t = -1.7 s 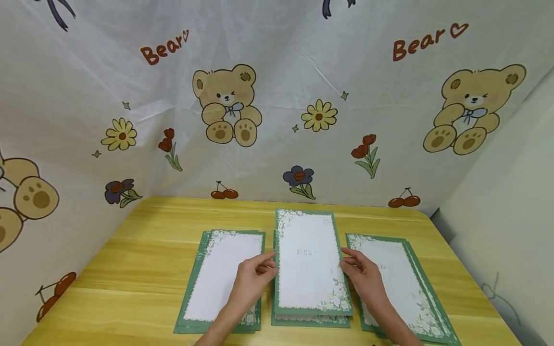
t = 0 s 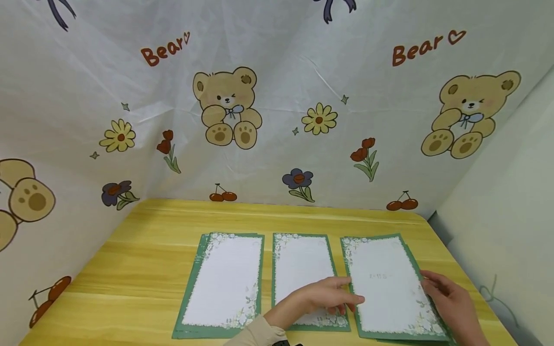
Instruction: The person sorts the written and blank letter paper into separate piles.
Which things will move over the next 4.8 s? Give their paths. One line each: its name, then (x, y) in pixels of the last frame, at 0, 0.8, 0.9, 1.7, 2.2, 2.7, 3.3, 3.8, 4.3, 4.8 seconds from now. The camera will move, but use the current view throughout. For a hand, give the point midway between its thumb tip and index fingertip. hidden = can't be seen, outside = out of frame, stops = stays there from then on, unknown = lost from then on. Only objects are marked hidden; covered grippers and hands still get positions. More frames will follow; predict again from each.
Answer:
blank green-bordered letter paper: (306, 274) (306, 274) (306, 274) (306, 274) (306, 274) (306, 274) (306, 274) (306, 274) (305, 280) (299, 288)
left hand: (363, 292) (353, 296) (354, 297) (334, 277) (284, 255) (278, 259) (280, 266) (281, 260) stops
right hand: (429, 275) (428, 278) (428, 278) (402, 275) (354, 265) (337, 271) (336, 270) (336, 266) stops

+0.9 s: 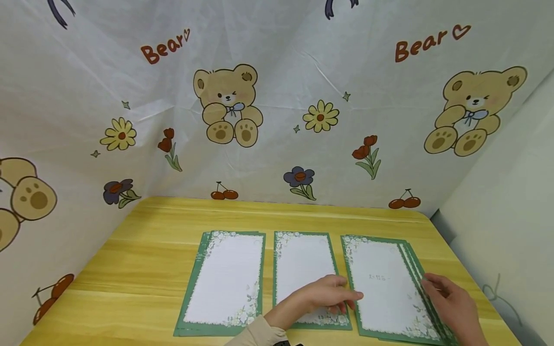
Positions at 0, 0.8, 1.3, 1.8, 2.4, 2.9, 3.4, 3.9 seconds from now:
blank green-bordered letter paper: (306, 273) (306, 273) (306, 273) (306, 273) (306, 273) (306, 273) (306, 279) (300, 287)
left hand: (355, 295) (335, 276) (285, 253) (279, 257) (281, 265) (282, 258) stops
right hand: (430, 277) (404, 274) (355, 264) (338, 270) (338, 268) (338, 265) stops

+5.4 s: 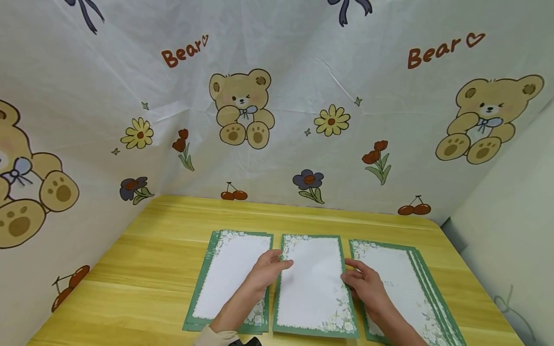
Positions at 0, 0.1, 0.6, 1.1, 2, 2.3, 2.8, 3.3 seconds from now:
blank green-bordered letter paper: (313, 283) (313, 283) (314, 280) (308, 268) (249, 269) (243, 279) (239, 288) (236, 289)
left hand: (290, 257) (289, 257) (285, 259) (277, 250) (222, 249) (217, 256) (214, 263) (211, 265)
right hand: (347, 269) (347, 269) (348, 267) (344, 253) (288, 257) (279, 264) (276, 272) (276, 274)

